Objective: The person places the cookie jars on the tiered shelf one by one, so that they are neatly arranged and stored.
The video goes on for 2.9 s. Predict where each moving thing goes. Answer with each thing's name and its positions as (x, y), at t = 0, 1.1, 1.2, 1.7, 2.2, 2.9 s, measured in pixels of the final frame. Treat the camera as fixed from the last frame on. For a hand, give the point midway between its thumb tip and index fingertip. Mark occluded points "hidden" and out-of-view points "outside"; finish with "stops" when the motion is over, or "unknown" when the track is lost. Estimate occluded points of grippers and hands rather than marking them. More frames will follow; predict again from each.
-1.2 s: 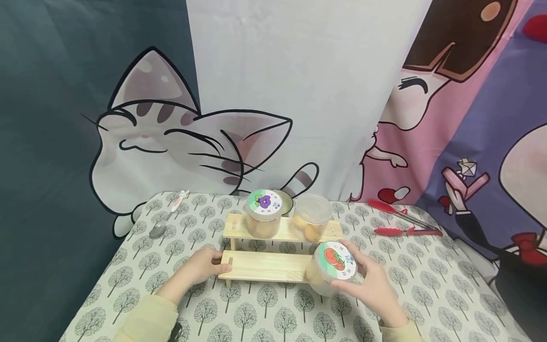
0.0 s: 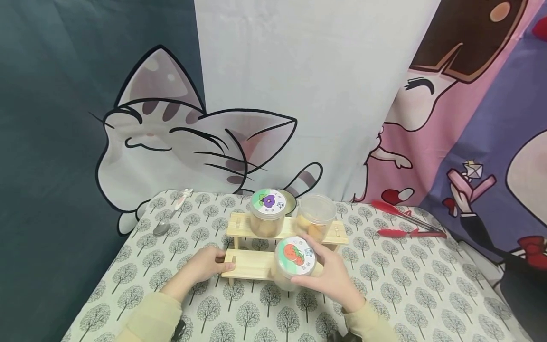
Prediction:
cookie jar with orange-fruit lid: (292, 263) (268, 261) stops
right hand: (295, 256) (269, 255) (269, 255) (270, 253) (271, 253) (276, 253)

